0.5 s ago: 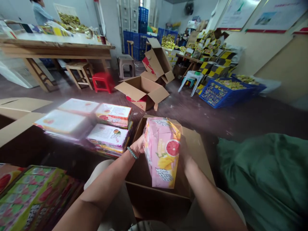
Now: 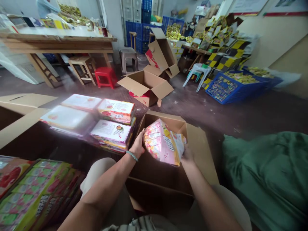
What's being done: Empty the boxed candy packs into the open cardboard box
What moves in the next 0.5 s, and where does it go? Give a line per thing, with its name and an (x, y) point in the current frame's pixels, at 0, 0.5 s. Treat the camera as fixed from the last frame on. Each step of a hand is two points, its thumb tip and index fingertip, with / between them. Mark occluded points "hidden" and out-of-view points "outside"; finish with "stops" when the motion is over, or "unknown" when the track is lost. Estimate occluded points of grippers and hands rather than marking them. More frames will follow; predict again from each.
pink grapefruit candy box: (163, 142) (165, 135)
left hand: (147, 129)/(151, 131) (154, 130)/(152, 129)

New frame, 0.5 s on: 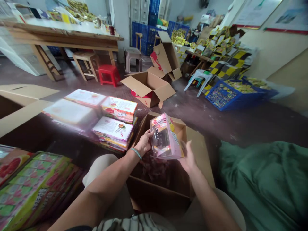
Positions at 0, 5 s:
purple passion fruit candy box: (114, 130) (162, 148)
left hand: (156, 131)/(154, 130) (150, 132)/(152, 133)

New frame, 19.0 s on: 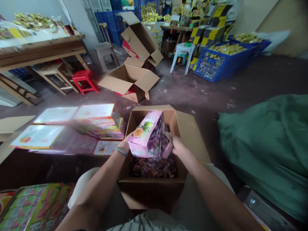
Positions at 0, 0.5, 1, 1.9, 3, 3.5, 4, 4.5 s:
purple passion fruit candy box: (148, 135) (148, 132) (153, 126) (156, 126) (150, 118) hidden hidden hidden
right hand: (166, 129)/(167, 134) (170, 125)/(170, 131) (171, 131)/(170, 130) (145, 150)/(143, 133) (154, 150)/(159, 133) unknown

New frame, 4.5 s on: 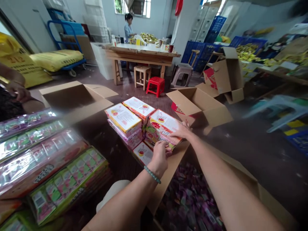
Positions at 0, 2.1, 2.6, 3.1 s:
orange-red fruit candy box: (165, 126) (235, 202) (230, 198) (226, 196)
right hand: (170, 136)/(176, 120) outside/(269, 218) unknown

